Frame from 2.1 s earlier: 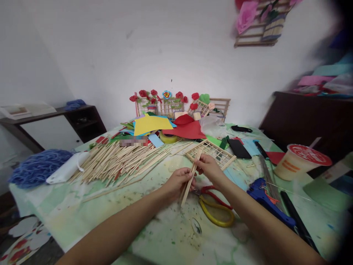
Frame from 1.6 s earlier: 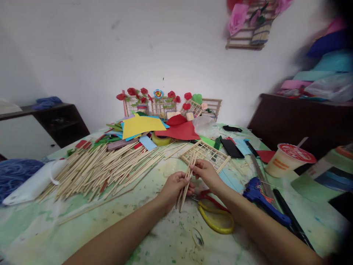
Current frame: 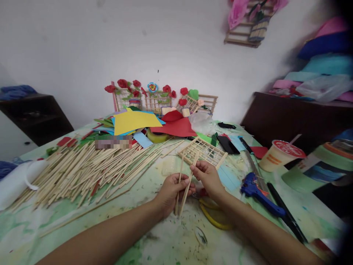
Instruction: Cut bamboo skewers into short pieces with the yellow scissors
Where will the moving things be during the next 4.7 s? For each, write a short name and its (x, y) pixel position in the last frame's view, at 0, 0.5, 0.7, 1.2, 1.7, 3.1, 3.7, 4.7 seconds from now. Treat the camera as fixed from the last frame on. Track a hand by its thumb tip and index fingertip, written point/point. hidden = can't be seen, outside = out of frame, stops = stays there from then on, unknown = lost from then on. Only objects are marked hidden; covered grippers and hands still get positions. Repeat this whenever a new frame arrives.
bamboo skewer: (179, 184) (180, 186) (181, 185) (171, 173) (167, 176) (146, 164) stops
bamboo skewer: (188, 185) (188, 189) (189, 185) (200, 170) (193, 181) (186, 190) (186, 193) (183, 195)
bamboo skewer: (189, 185) (190, 189) (190, 185) (202, 170) (194, 182) (187, 190) (187, 194) (185, 195)
left hand: (192, 179)/(188, 180) (194, 180)/(189, 182) (193, 180)/(189, 182) (181, 166)/(180, 170) (171, 168)/(169, 157) (191, 181)/(189, 179) (194, 185)/(189, 186) (192, 181)/(188, 184)
right hand: (190, 165)/(195, 173) (190, 167)/(194, 174) (191, 166)/(195, 173) (205, 152)/(208, 161) (196, 160)/(198, 168) (187, 169)/(190, 176) (194, 161)/(195, 162) (192, 164)/(195, 172)

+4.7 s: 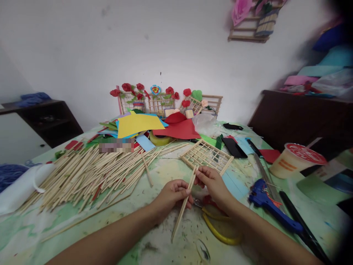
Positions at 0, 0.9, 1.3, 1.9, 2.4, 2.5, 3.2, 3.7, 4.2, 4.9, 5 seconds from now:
bamboo skewer: (184, 204) (184, 206) (186, 208) (186, 208) (195, 187) (198, 181) (186, 200) (164, 182) (159, 176) (159, 169) (157, 173)
bamboo skewer: (185, 204) (186, 206) (188, 209) (188, 208) (197, 188) (200, 182) (187, 201) (165, 183) (161, 177) (161, 170) (161, 174)
left hand: (193, 190)/(190, 191) (193, 191)/(190, 193) (194, 193)/(191, 194) (194, 194)/(191, 195) (195, 198)/(192, 197) (195, 199)/(193, 198) (193, 193)/(192, 194) (176, 167)/(174, 169) (169, 161)/(167, 164) (164, 159)/(163, 161) (164, 158)/(163, 160)
right hand: (194, 171)/(197, 179) (193, 171)/(196, 178) (192, 172)/(195, 179) (192, 173)/(195, 181) (204, 160)/(207, 168) (209, 158)/(211, 165) (196, 169)/(198, 177) (210, 185)/(209, 183) (185, 171)/(180, 170) unknown

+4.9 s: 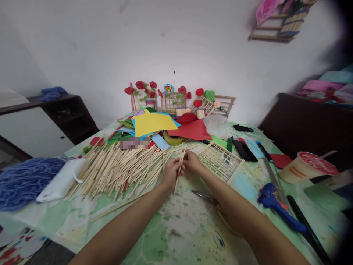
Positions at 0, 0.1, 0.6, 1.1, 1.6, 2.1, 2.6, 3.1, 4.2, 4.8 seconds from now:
bamboo skewer: (179, 170) (178, 174) (194, 181) (198, 181) (202, 186) (200, 186) (196, 187) (193, 188) stops
bamboo skewer: (180, 170) (179, 173) (191, 180) (193, 180) (196, 184) (199, 177) (200, 170) (201, 166) (187, 164) (191, 179)
left hand: (183, 161)/(182, 162) (183, 160)/(181, 162) (196, 172)/(195, 171) (198, 172)/(196, 174) (204, 179)/(199, 178) (203, 176)/(201, 181) (193, 168)/(191, 169) (188, 162)/(194, 169) (180, 155)/(182, 160) (191, 164)/(190, 174)

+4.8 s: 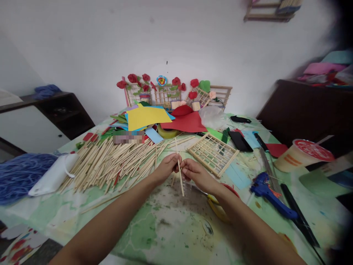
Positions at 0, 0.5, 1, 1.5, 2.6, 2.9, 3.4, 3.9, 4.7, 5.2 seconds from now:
bamboo skewer: (180, 169) (191, 156) (195, 152) (197, 150) (196, 150) (196, 150) (195, 152) stops
left hand: (180, 155)/(179, 165) (185, 159)/(186, 169) (191, 168)/(191, 172) (191, 169)/(190, 170) (191, 171)/(192, 173) (192, 172)/(191, 176) stops
right hand: (182, 171)/(183, 170) (188, 161)/(195, 159) (192, 159)/(197, 158) (193, 159)/(198, 157) (192, 160)/(197, 157) (191, 161)/(196, 157) (190, 162)/(195, 160) (192, 161)/(191, 163) stops

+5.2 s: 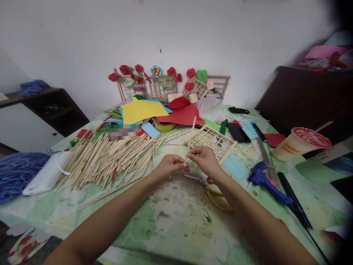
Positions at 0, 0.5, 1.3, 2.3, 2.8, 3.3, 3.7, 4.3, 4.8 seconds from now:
yellow and red handled scissors: (212, 190) (212, 190) (212, 190) (212, 190) (210, 189) (210, 188) (225, 173) (222, 180) (221, 181)
bamboo skewer: (189, 144) (189, 143) (190, 143) (187, 144) (173, 137) (173, 138) (182, 141) (192, 149) (197, 150)
left hand: (189, 166)/(187, 167) (189, 166)/(187, 167) (190, 166)/(188, 168) (189, 163)/(189, 167) (179, 150)/(180, 155) (179, 150)/(180, 155) (184, 157)/(184, 162) (192, 168)/(190, 172) (194, 171)/(192, 177)
right hand: (188, 154)/(188, 158) (188, 154)/(188, 158) (188, 153)/(188, 156) (186, 156)/(184, 159) (219, 186)/(213, 178) (226, 194)/(213, 178) (219, 176)/(220, 159) (213, 185)/(213, 163) (213, 187)/(211, 165)

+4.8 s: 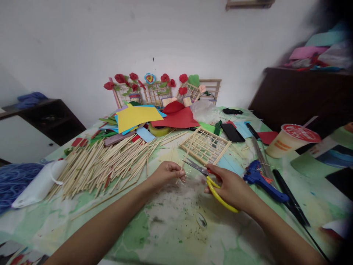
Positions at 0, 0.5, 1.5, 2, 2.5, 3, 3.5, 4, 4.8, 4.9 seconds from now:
yellow and red handled scissors: (212, 181) (211, 182) (210, 183) (208, 182) (189, 167) (194, 170) stops
bamboo skewer: (189, 152) (190, 152) (190, 153) (190, 152) (177, 138) (182, 141) stops
left hand: (186, 173)/(185, 179) (187, 176)/(186, 180) (187, 177)/(186, 182) (187, 173)/(186, 177) (172, 155)/(170, 156) (171, 156)/(172, 160) stops
right hand: (206, 188)/(205, 166) (205, 188)/(203, 166) (203, 190)/(202, 168) (203, 186)/(201, 170) (186, 169)/(187, 159) (189, 171)/(190, 156) (191, 173)/(189, 158) (186, 175)/(190, 156) (189, 174)/(189, 159) (188, 175)/(189, 159)

